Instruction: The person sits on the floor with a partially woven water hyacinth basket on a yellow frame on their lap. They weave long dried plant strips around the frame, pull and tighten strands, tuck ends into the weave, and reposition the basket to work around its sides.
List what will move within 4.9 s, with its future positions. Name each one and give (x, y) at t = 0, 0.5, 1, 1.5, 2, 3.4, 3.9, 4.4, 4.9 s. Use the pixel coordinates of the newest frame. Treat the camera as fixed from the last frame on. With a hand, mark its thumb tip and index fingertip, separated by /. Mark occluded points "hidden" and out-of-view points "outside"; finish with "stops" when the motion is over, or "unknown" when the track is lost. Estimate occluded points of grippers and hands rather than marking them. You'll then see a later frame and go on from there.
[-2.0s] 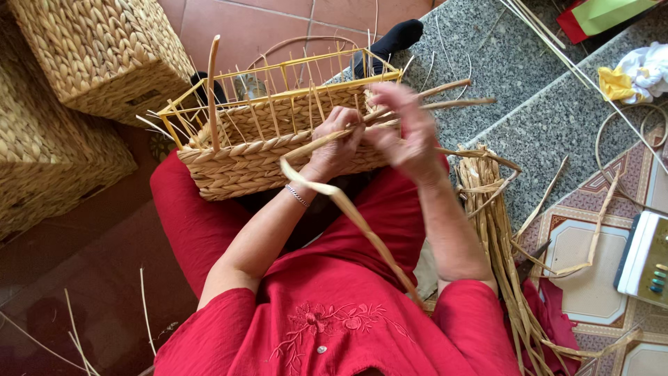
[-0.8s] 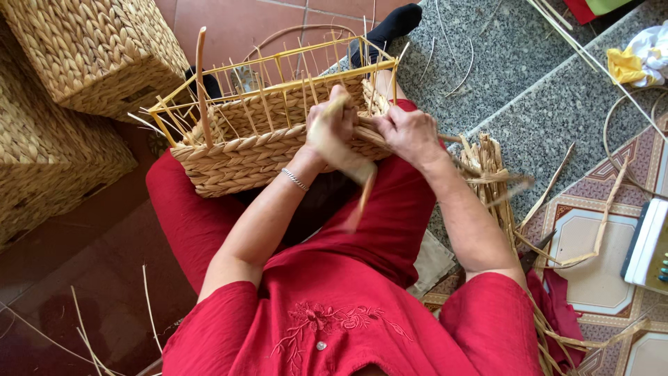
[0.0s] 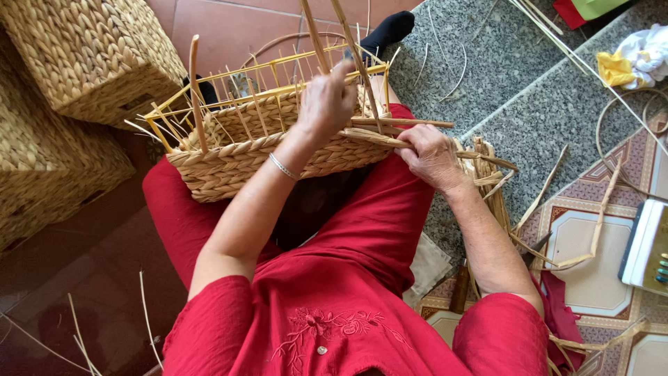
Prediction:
dried water hyacinth weaving strands: (384, 137) (385, 136) (391, 113) (387, 110) (376, 134) (374, 105) (390, 113) (390, 117) (389, 130)
left hand: (347, 86)/(353, 62) (289, 14)/(286, 3) (356, 128)/(366, 112) (363, 125)/(364, 110) (361, 114)/(355, 109) (363, 111)/(353, 95) (377, 124)/(380, 109) (380, 129)/(381, 117) (372, 104)/(366, 102)
right hand: (400, 147)/(402, 141) (406, 148)/(408, 139) (391, 107)/(409, 106) (394, 110)/(399, 101) (371, 123)/(387, 119) (374, 102)/(378, 104) (390, 102)/(394, 86) (379, 111)/(391, 101) (390, 118)/(400, 115)

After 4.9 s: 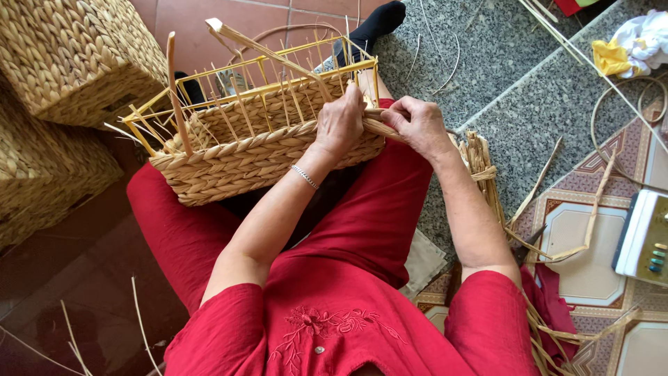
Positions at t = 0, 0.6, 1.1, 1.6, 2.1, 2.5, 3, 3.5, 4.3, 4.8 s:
partly woven basket on yellow frame: (259, 134) (259, 131) (261, 129) (262, 128) (261, 130) (260, 130) (262, 129) (263, 132) (266, 128) (277, 127)
dried water hyacinth weaving strands: (382, 124) (402, 118) (381, 87) (384, 88) (372, 86) (370, 81) (376, 87) (384, 111) (413, 100) (422, 105)
left hand: (364, 98)/(358, 96) (372, 121)/(374, 109) (367, 106)/(365, 105) (371, 101)/(364, 106) (369, 102)/(361, 83) (381, 109)/(366, 93) (373, 142)/(377, 117) (258, 181)/(259, 173) (201, 177)/(202, 169) (186, 164)/(186, 159)
right hand: (383, 113)/(392, 109) (424, 122)/(431, 117) (374, 109)/(378, 106) (376, 106)/(373, 101) (386, 80)/(382, 72) (372, 83)/(371, 71) (380, 69)/(386, 68) (388, 78)/(394, 55) (454, 82)/(454, 75) (502, 102)/(481, 101)

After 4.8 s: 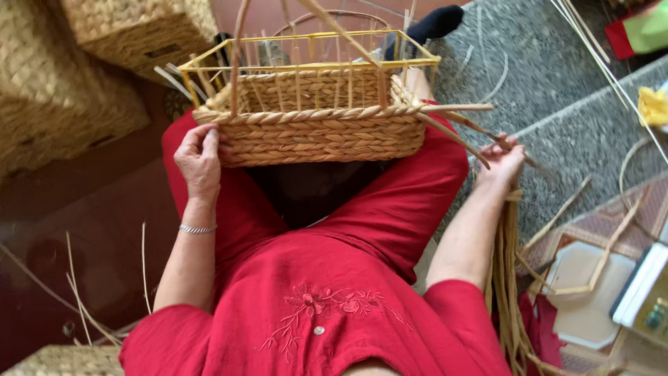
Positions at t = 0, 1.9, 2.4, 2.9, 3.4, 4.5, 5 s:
partly woven basket on yellow frame: (309, 110) (339, 90) (337, 91) (325, 100) (295, 108) (300, 101) (378, 85)
dried water hyacinth weaving strands: (455, 118) (444, 101) (444, 101) (444, 101) (429, 116) (441, 106) (314, 86)
left hand: (214, 127)/(215, 122) (236, 78)/(224, 90) (232, 79)/(223, 91) (225, 108)/(217, 104) (404, 119)/(408, 101) (432, 86)/(413, 89) (282, 70)/(286, 81)

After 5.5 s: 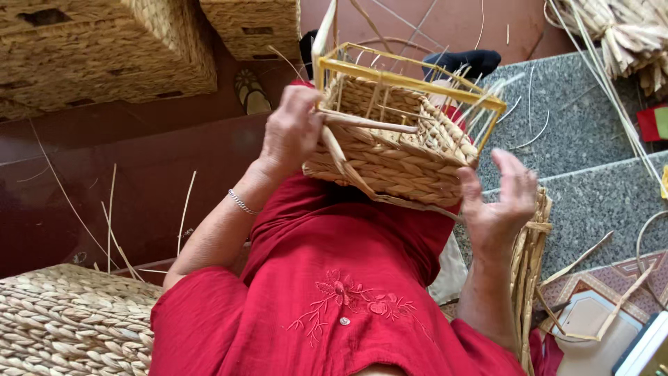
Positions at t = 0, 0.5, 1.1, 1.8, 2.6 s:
dried water hyacinth weaving strands: (342, 127) (348, 136) (346, 140) (356, 137) (352, 146)
left hand: (318, 115)/(318, 101) (350, 106)/(341, 108) (343, 138)/(351, 113) (344, 135)/(359, 116) (342, 118)/(345, 111)
right hand: (455, 168)/(486, 153) (366, 128)/(376, 124) (366, 136)/(370, 130) (369, 131)/(375, 126) (372, 159)/(379, 156)

